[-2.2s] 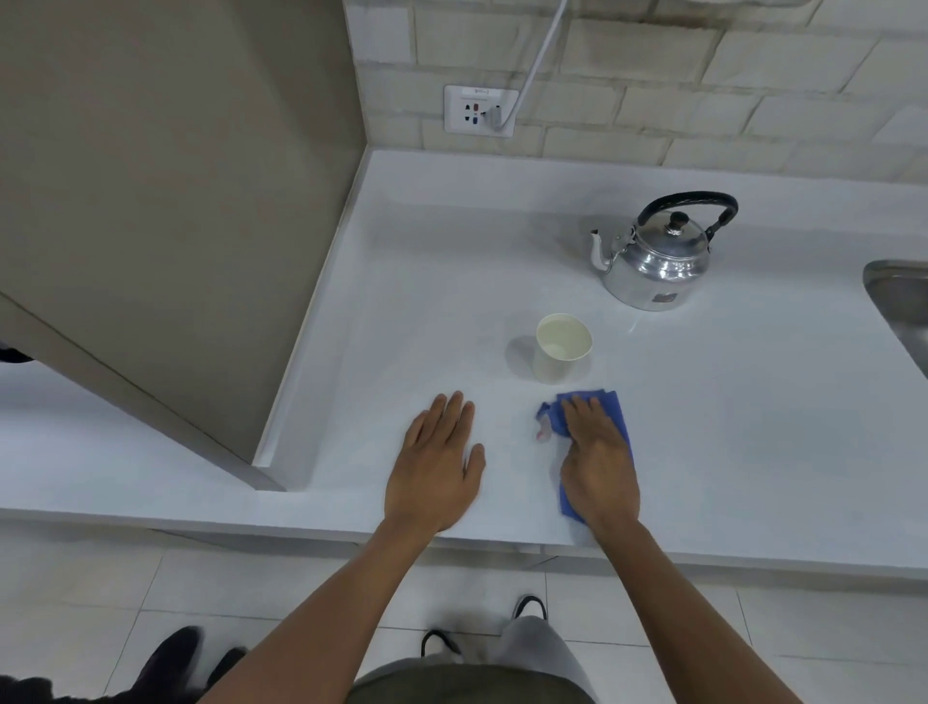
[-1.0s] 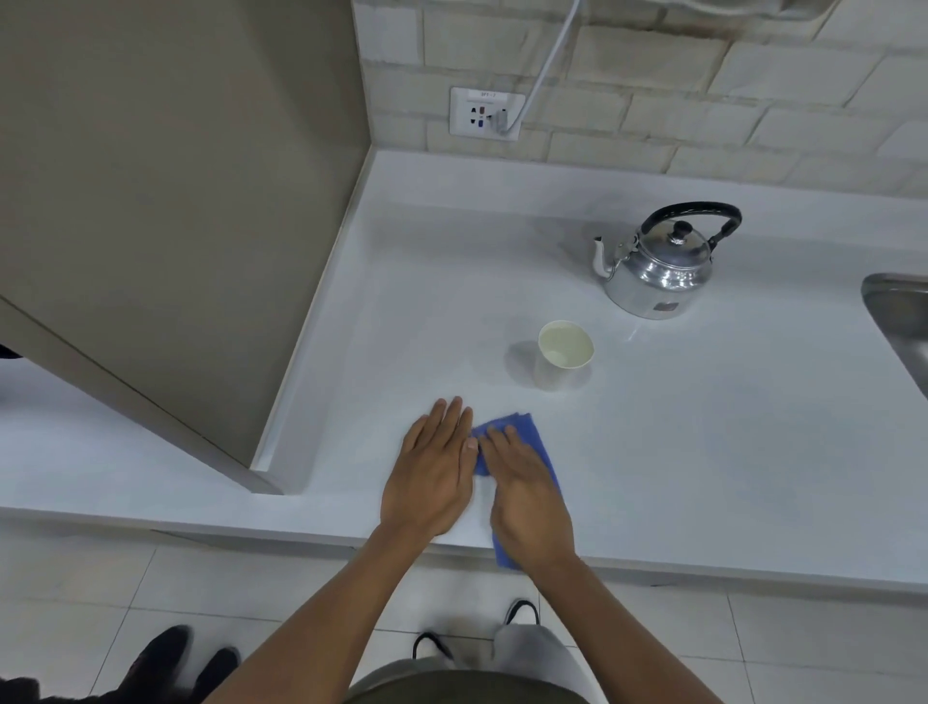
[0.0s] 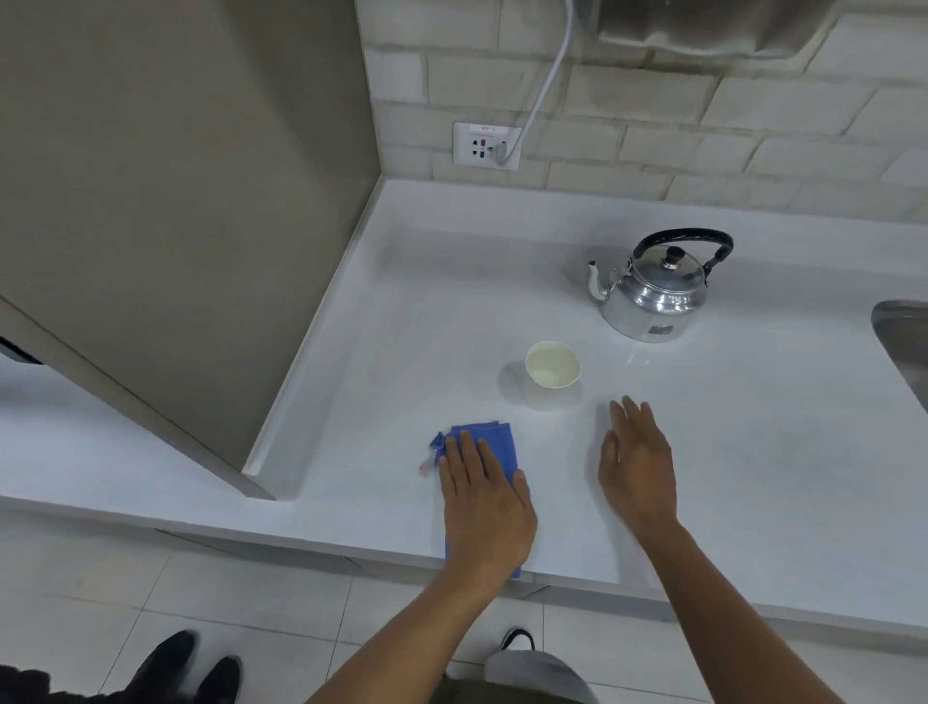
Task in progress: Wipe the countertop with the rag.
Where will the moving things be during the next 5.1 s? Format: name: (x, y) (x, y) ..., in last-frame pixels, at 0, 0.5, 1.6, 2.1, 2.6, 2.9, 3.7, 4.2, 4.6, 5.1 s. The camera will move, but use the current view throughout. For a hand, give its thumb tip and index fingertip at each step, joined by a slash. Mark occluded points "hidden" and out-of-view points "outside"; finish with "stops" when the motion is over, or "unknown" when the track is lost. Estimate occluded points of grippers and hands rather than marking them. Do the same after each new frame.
blue rag: (481, 486) (426, 462) (460, 458) (451, 445) (453, 450) (483, 464) (451, 451) (437, 430) (410, 395) (435, 442)
left hand: (516, 482)/(479, 465) (444, 455)/(425, 428) (487, 454)/(471, 423) (476, 442)/(457, 411) (475, 450)/(464, 413) (509, 470)/(498, 430) (474, 453)/(464, 419) (454, 433)/(470, 399) (425, 399)/(434, 371) (449, 451)/(466, 428)
right hand: (621, 441)/(621, 414) (621, 432)/(620, 409) (594, 426)/(589, 400) (583, 424)/(605, 391) (582, 424)/(603, 391) (583, 424)/(603, 391) (583, 423)/(602, 393) (582, 424)/(601, 389) (580, 422)/(600, 386) (608, 393)/(602, 377)

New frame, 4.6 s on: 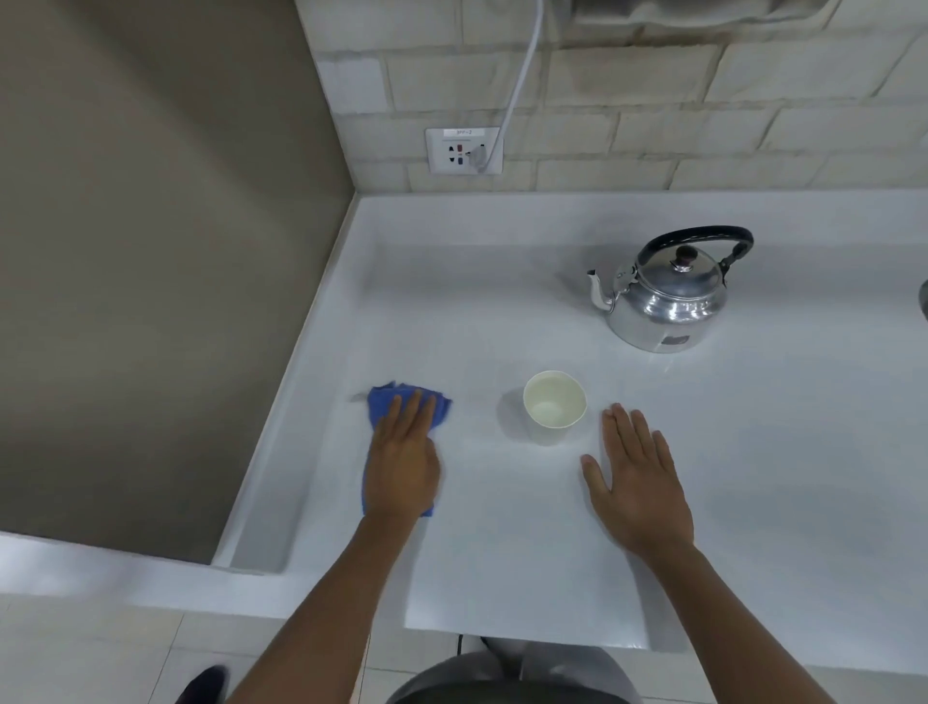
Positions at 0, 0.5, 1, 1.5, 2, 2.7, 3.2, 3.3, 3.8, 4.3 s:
blue rag: (403, 438) (431, 494) (433, 475) (447, 474) (459, 422) (421, 361) (442, 378) (419, 358) (458, 376) (476, 377)
left hand: (419, 441)/(427, 408) (447, 503)/(465, 474) (447, 486)/(465, 449) (459, 488)/(482, 448) (477, 438)/(495, 404) (434, 362)/(441, 336) (447, 393)/(470, 361) (429, 364)/(439, 336) (457, 391)/(486, 365) (480, 398)/(514, 368)
right hand: (592, 458)/(612, 412) (621, 420)/(613, 399) (601, 401)/(589, 377) stops

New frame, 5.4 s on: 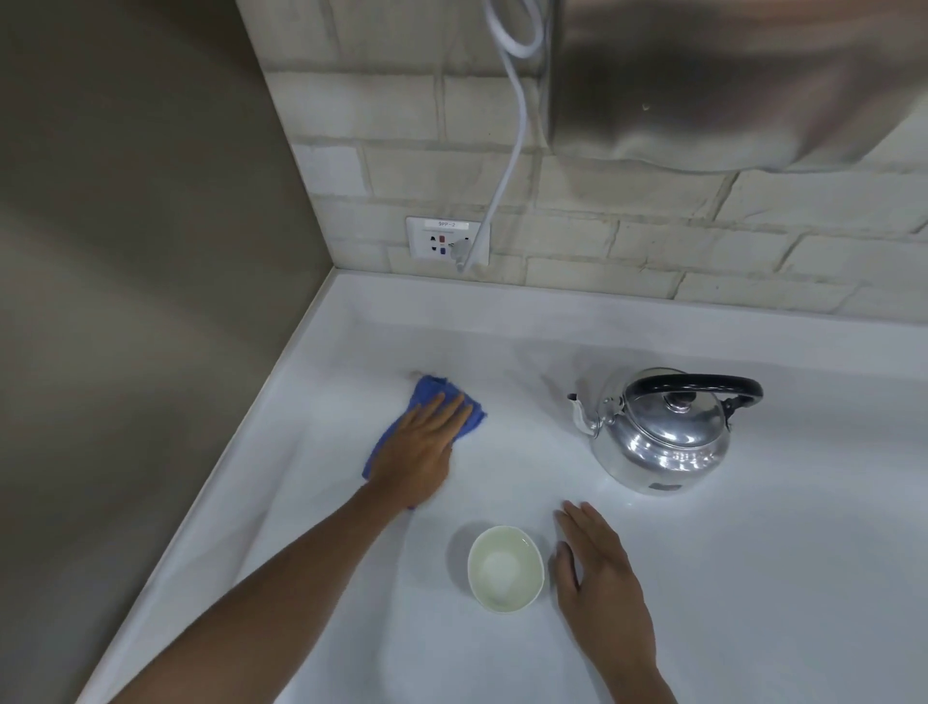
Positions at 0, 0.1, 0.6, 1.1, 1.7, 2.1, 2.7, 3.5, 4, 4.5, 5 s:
blue rag: (426, 431) (450, 429) (466, 425) (509, 447) (531, 484) (515, 480) (525, 451) (550, 479) (571, 525) (582, 550) (578, 547)
left hand: (442, 445)/(461, 417) (472, 447)/(486, 418) (481, 435)/(494, 405) (515, 465)/(544, 440) (491, 456)/(528, 450) (400, 505)/(409, 471) (417, 561)/(409, 508) stops
right hand: (563, 554)/(557, 518) (563, 554)/(557, 518) (568, 559)/(560, 521) (600, 544)/(587, 510) (604, 542)/(590, 507) (487, 473)/(470, 455) (487, 437)/(481, 416) (528, 471)/(498, 433) (542, 514)/(521, 465) (551, 534)/(538, 488) (553, 532)/(535, 502)

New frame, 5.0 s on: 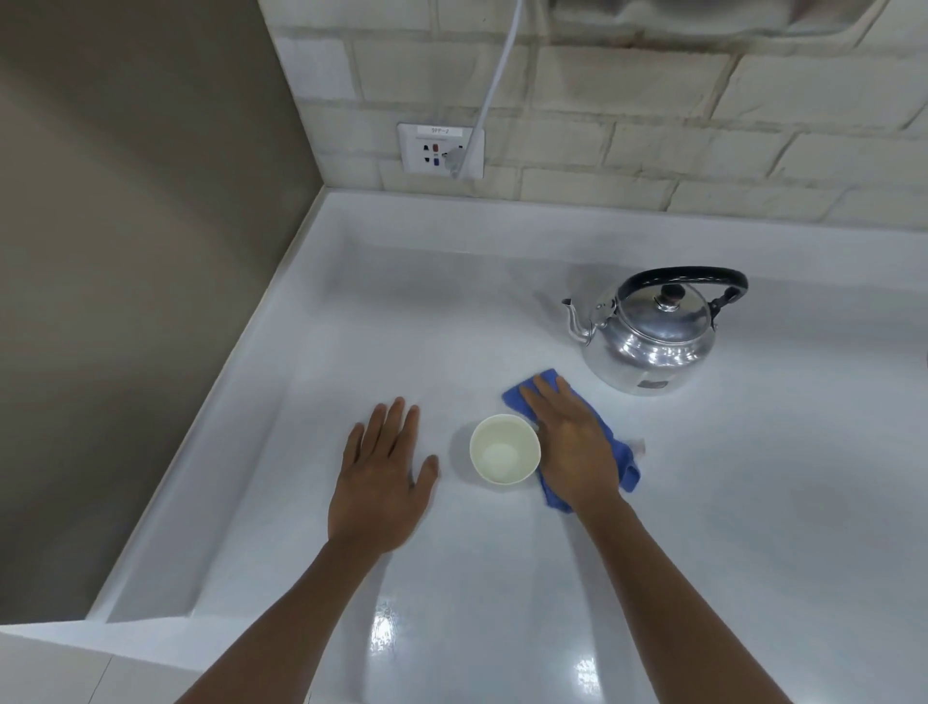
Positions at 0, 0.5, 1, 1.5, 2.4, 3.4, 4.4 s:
blue rag: (571, 440) (592, 470) (599, 488) (604, 488) (610, 475) (631, 486) (696, 515)
right hand: (547, 428)/(531, 404) (569, 456)/(529, 442) (570, 473)/(531, 452) (578, 473)/(547, 443) (589, 467)/(575, 424) (615, 476)/(601, 431) (681, 501)/(669, 460)

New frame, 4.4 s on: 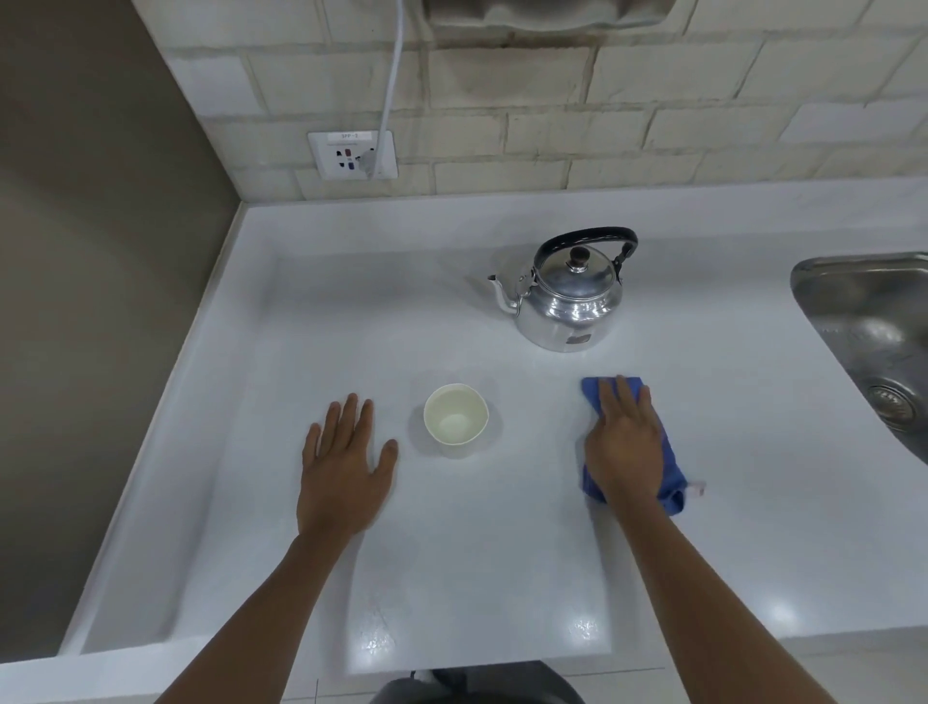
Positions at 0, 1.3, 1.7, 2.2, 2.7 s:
blue rag: (631, 444) (622, 514) (640, 532) stops
left hand: (385, 443)/(363, 403) (393, 506)/(387, 463) (394, 506)/(386, 460) (395, 508)/(388, 464) (395, 508)/(390, 475)
right hand: (616, 434)/(603, 404) (592, 486)/(599, 444) (604, 499)/(612, 452) (614, 502)/(620, 452) (605, 502)/(613, 463)

